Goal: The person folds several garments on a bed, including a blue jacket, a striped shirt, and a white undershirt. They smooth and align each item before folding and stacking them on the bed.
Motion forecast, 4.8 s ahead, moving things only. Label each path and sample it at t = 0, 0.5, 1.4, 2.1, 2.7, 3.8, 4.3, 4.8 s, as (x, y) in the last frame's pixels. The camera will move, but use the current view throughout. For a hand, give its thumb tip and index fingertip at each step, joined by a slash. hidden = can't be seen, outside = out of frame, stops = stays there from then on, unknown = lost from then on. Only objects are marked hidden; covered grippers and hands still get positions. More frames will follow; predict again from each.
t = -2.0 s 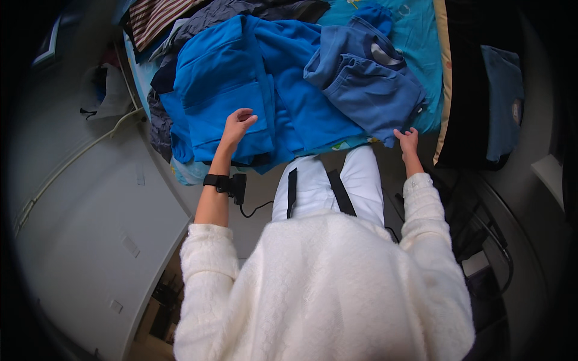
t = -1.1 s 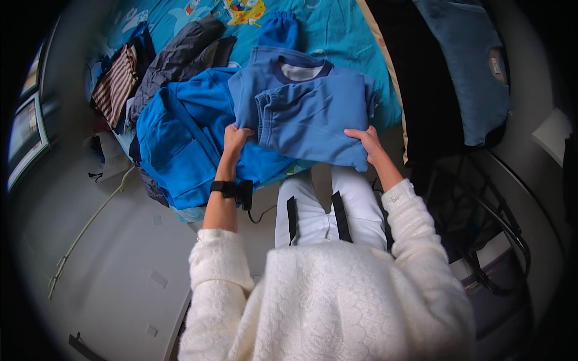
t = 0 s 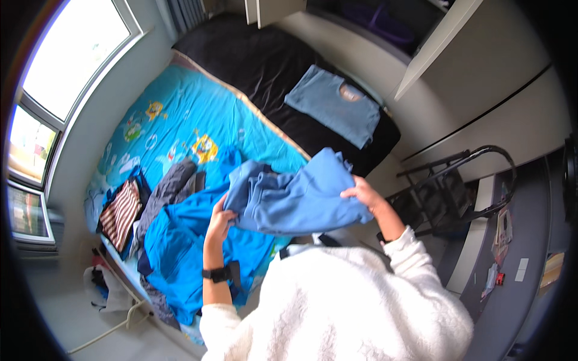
folded slate-blue sweatshirt and pants: (296, 199) (301, 146) (282, 61) stops
bright blue fleece jacket: (173, 253) (173, 253) (173, 253) (173, 253) (173, 253) (173, 253) (179, 249) (235, 215)
left hand: (233, 216)/(231, 191) (241, 140)/(238, 119) (355, 20)/(361, 4) (374, 29)/(377, 16) (356, 63)/(370, 46) (199, 293)/(183, 307) (204, 270)/(194, 258) (224, 257)/(216, 253)
right hand: (343, 194)/(336, 180) (358, 130)/(352, 119) (323, 109)/(321, 109) (321, 111)/(319, 110) (318, 109)/(315, 109) (290, 181)/(290, 180) (231, 226)/(234, 217) (240, 211)/(238, 203)

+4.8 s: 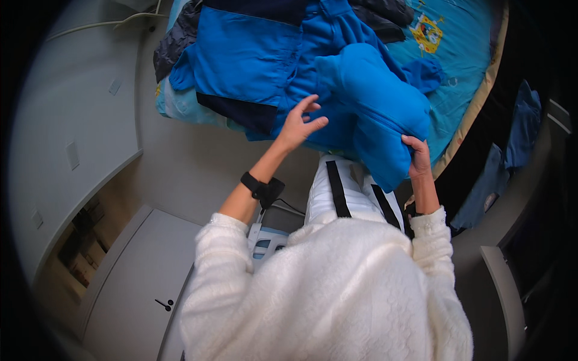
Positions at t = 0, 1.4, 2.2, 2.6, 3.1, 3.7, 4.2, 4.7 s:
bright blue fleece jacket: (379, 108) (461, 130) (452, 153) (322, 161) (306, 194) (342, 208) (395, 101) (413, 96)
left hand: (329, 122)/(320, 99) (434, 181)/(454, 155) (450, 311)/(446, 303) (284, 286)/(286, 282) (285, 343)/(265, 333) (239, 294)/(246, 295) outside (496, 323)/(501, 323)
right hand: (404, 138)/(403, 119) (546, 259)/(549, 257) (544, 236)/(545, 227) (480, 218)/(483, 207) (359, 153)/(364, 97) (446, 255)/(444, 248) (527, 156)/(533, 145) (425, 178)/(426, 171)

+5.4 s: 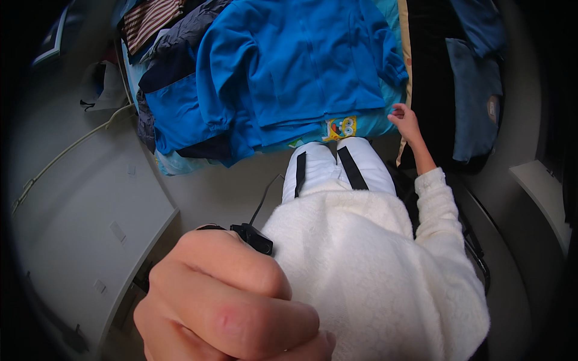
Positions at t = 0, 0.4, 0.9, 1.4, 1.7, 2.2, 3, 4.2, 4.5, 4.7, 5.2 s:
bright blue fleece jacket: (309, 59) (308, 57) (319, 46) (317, 51) (319, 48) (319, 48) (312, 67) (293, 60) (295, 61) (295, 58) (305, 59)
left hand: outside (504, 280)/(479, 277) (560, 210)/(557, 200) (557, 218)/(548, 212) (553, 225)/(549, 217) (304, 104)/(295, 96) (263, 134)/(256, 132) (149, 101)/(145, 100) (155, 104)/(151, 104) (170, 116)/(170, 110) (196, 47)/(188, 31)
right hand: (389, 115)/(394, 105) (393, 78)/(400, 61) (482, 56)/(486, 51) (478, 53)/(494, 56) (438, 76)/(441, 68) (375, 113)/(371, 89) (385, 134)/(380, 123) (371, 130)/(374, 124) (371, 136)/(374, 131) (367, 135)/(370, 130) (324, 74)/(343, 65)

